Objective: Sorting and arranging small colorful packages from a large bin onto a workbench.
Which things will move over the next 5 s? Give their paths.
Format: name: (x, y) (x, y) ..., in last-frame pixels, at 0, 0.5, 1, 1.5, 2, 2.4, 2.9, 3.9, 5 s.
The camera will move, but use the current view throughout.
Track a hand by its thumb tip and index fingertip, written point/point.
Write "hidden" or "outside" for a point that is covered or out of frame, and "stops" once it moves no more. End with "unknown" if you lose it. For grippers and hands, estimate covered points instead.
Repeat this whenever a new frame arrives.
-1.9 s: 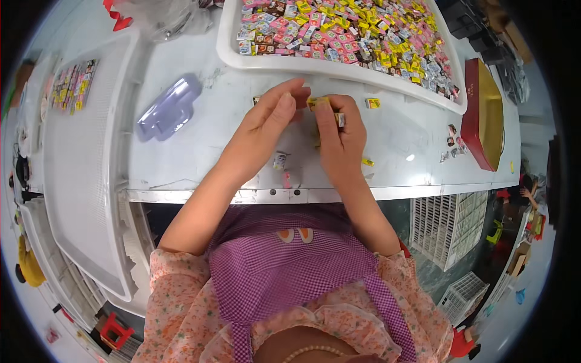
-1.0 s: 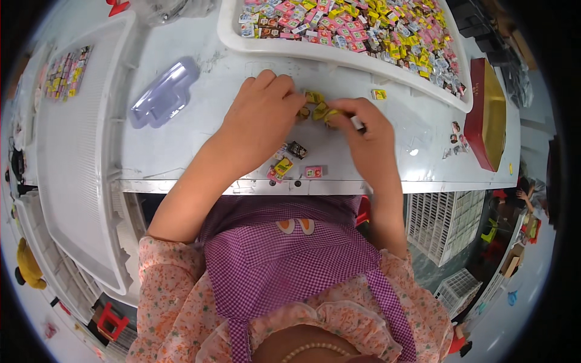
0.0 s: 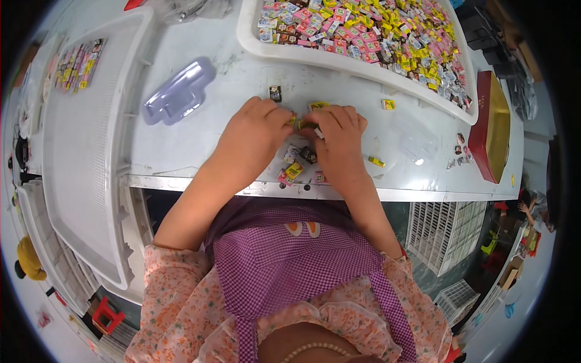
small pink package: (320, 178) (320, 178) (320, 178) (320, 178) (320, 178) (320, 178) (320, 178) (348, 141) (339, 128)
small dark brown package: (308, 154) (308, 154) (308, 154) (308, 154) (308, 154) (308, 154) (308, 154) (318, 163) (313, 119)
small yellow package: (294, 121) (295, 126) (298, 129) (301, 130) hidden hidden hidden (298, 120) hidden
small brown and white package: (319, 133) (318, 134) (319, 133) (323, 130) (327, 127) (330, 125) (325, 124) hidden hidden
left hand: (283, 129)/(286, 118) (290, 136)/(291, 123) (290, 135)/(290, 126) (286, 135)/(290, 126) (298, 143)/(305, 132) (307, 143)/(320, 126) (296, 137)/(305, 129) (297, 165)/(308, 158) (306, 127)/(314, 114)
right hand: (313, 134)/(304, 121) (312, 134)/(306, 124) (317, 136)/(305, 125) (323, 134)/(316, 121) (328, 133)/(319, 119) (335, 131)/(323, 115) (327, 131)/(317, 115) (353, 149)/(350, 135) (337, 116)/(327, 98)

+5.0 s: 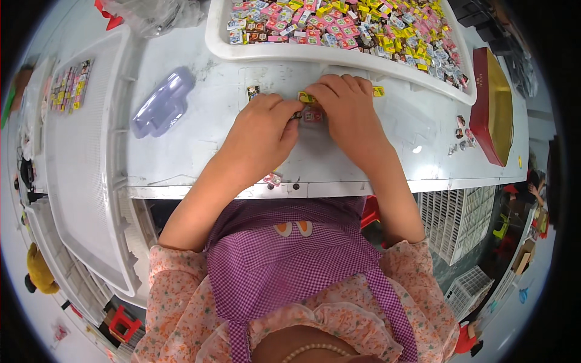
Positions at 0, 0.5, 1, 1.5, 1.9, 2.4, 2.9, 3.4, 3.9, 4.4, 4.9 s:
small pink package: (312, 115) (312, 115) (312, 115) (312, 115) (312, 115) (312, 115) (312, 115) (328, 121) (323, 104) stops
small dark brown package: (296, 115) (293, 117) (303, 118) (310, 122) (309, 121) (309, 120) (309, 120) (309, 120) (313, 117) stops
small yellow package: (342, 121) (342, 121) (342, 121) (342, 121) (342, 121) (342, 121) (342, 121) (348, 118) (331, 89) stops
small yellow package: (305, 102) (305, 102) (305, 102) (317, 107) (321, 102) (322, 101) (315, 99) (307, 98) (300, 97) (297, 101) (303, 108)
small yellow package: (307, 97) (345, 97) (387, 99) hidden hidden hidden (355, 101) (342, 107) (340, 110) (339, 113) (351, 114)
small brown and white package: hidden hidden hidden hidden hidden (360, 109) (372, 104) (362, 102) (343, 92) hidden hidden
left hand: (290, 124)/(297, 109) (291, 131)/(293, 111) (303, 133)/(299, 115) (299, 124)/(304, 116) (303, 116)/(306, 113) (296, 105)/(314, 97) (308, 104)/(323, 100) (302, 103)/(321, 98) (297, 108)/(289, 92) (298, 112)/(283, 98) (303, 125)/(288, 99)
right hand: (323, 109)/(310, 92) (316, 113)/(303, 95) (393, 93)/(379, 71) (343, 112)/(329, 99) (336, 111)/(326, 99) (347, 112)/(346, 100) (352, 106)/(349, 93) (345, 108)/(341, 93) (340, 95)/(328, 80) (351, 120)/(337, 103) (355, 122)/(349, 105)

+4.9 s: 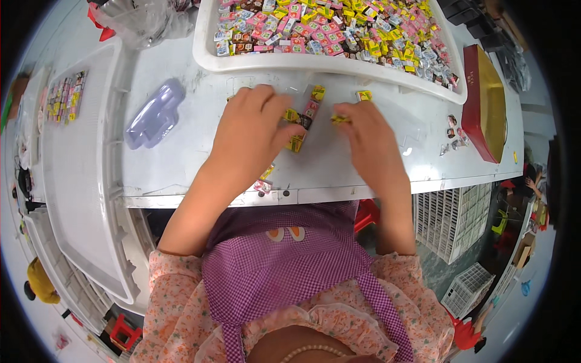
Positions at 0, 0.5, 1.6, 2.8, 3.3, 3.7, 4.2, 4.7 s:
small pink package: (311, 108) (305, 116) (301, 120) stops
small dark brown package: (304, 121) (293, 123) hidden (283, 122) stops
small yellow package: (318, 93) (322, 108) (318, 117) (318, 117) (318, 117) (318, 117) (318, 117) hidden
small yellow package: (291, 115) hidden hidden (279, 107) stops
small yellow package: (294, 143) hidden hidden (258, 127) hidden hidden hidden hidden
small yellow package: (340, 119) (324, 151) (326, 147) stops
left hand: (292, 132)/(277, 106) (277, 149)/(289, 116) (276, 120)/(298, 94) (312, 79)/(309, 64) (287, 112)/(293, 106) (270, 111)/(287, 99) (274, 118)/(278, 108) (266, 117)/(270, 108)
right hand: (344, 126)/(337, 110) (336, 155)/(323, 144) (336, 36)/(341, 29) (353, 27)/(352, 17) (352, 33)/(343, 24) (352, 29)/(350, 25) (358, 68)/(354, 50) (313, 113)/(306, 102)

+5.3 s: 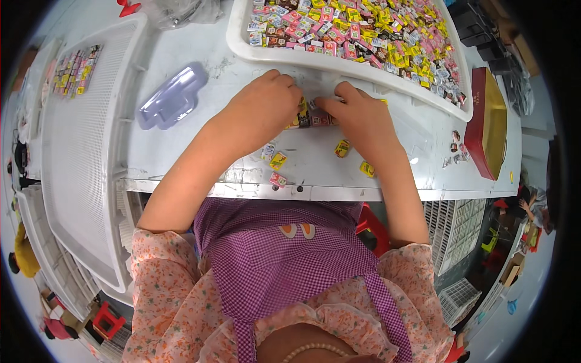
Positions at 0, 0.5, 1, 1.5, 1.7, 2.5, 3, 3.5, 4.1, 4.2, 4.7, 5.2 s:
left hand: (291, 112)/(290, 104) (290, 117)/(291, 99) (290, 117)/(290, 98) (294, 121)/(292, 97) (296, 123)/(294, 90) (294, 121)/(290, 96) (293, 105)/(288, 102) (291, 109)/(290, 104) (289, 112)/(286, 109) (289, 113)/(285, 109) (293, 129)/(299, 117) (288, 145)/(295, 123)
right hand: (335, 113)/(322, 101) (326, 117)/(315, 107) (325, 111)/(316, 104) (329, 110)/(318, 104) (328, 110)/(319, 104) (325, 111)/(318, 103) (321, 110)/(308, 99) (320, 112)/(307, 100) (316, 113)/(306, 101) (316, 112)/(306, 100) (322, 113)/(310, 102) (326, 116)/(303, 99)

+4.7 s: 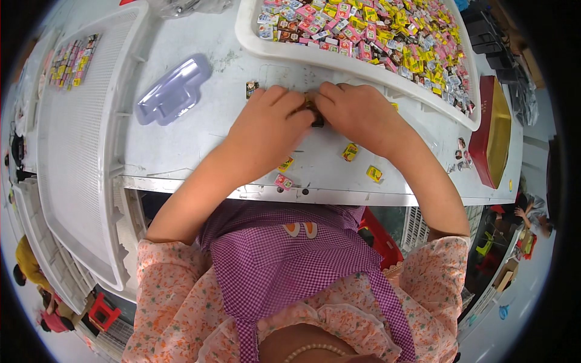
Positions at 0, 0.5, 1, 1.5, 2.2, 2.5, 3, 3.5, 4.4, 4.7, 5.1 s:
small white and blue package: hidden hidden hidden hidden hidden (380, 115) (334, 111) (344, 102) (372, 117) (379, 123) (389, 132)
left hand: (303, 130)/(310, 118) (297, 147)/(305, 124) (303, 157)/(312, 128) (303, 157)/(307, 125) (309, 147)/(311, 111) (302, 143)/(307, 106) (304, 136)/(316, 109) (306, 106)/(320, 96) (295, 106)/(316, 96) (289, 141)/(301, 117) (282, 120)/(292, 99)
right hand: (333, 114)/(321, 102) (336, 117)/(314, 99) (341, 121)/(315, 96) (353, 121)/(324, 91) (350, 126)/(326, 98) (367, 118)/(362, 99) (350, 112)/(347, 98) (350, 110)/(348, 101) (370, 126)/(372, 110) (381, 136)/(384, 123) (329, 147)/(329, 128)

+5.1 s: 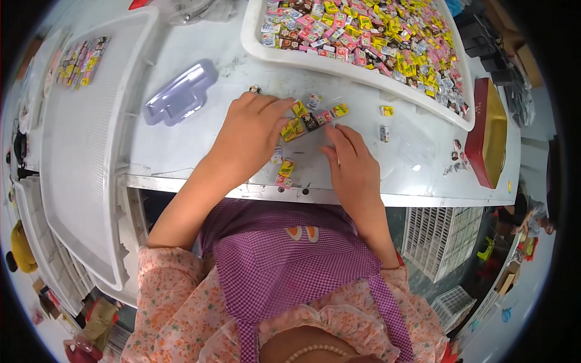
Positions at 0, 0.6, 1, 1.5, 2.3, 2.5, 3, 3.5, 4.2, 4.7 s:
small pink package: (324, 117) (330, 108) (310, 104) (311, 104) (309, 105) (311, 104) (311, 104) (311, 104) (314, 107) (315, 109)
small dark brown package: (310, 123) (322, 121) (322, 118) (323, 114) (322, 114) (323, 115) (323, 115) (323, 115) (330, 115) hidden
small yellow package: (340, 110) (337, 93) (295, 93) (294, 94) (292, 95) hidden hidden hidden (297, 92) (301, 96)
small yellow package: (299, 109) (307, 116) (316, 128) (317, 127) hidden hidden hidden hidden hidden (319, 129)
small yellow package: (288, 133) (309, 143) hidden hidden (341, 125) (343, 125) (343, 125) (343, 125) (345, 126) hidden
small yellow package: (298, 127) (314, 133) (324, 128) (335, 121) (332, 121) (333, 121) (333, 121) (333, 121) (335, 121) hidden
small pale blue package: (314, 102) (314, 102) (303, 118) (308, 121) (305, 124) (307, 126) (307, 126) hidden hidden (309, 122)
left hand: (282, 122)/(291, 102) (281, 140)/(299, 118) (295, 175)/(317, 160) (296, 127)/(297, 116) (289, 120)/(290, 114) (290, 108)/(297, 99) (303, 110)/(294, 103) (308, 111)/(296, 107) (289, 137)/(318, 115) (279, 110)/(300, 92)
right hand: (326, 149)/(327, 129) (329, 143)/(333, 118) (320, 131)/(316, 105) (325, 142)/(325, 133) (321, 143)/(318, 131) (318, 141)/(318, 131) (321, 145)/(318, 132) (322, 143)/(318, 132) (326, 145)/(320, 128) (327, 116)/(320, 105)

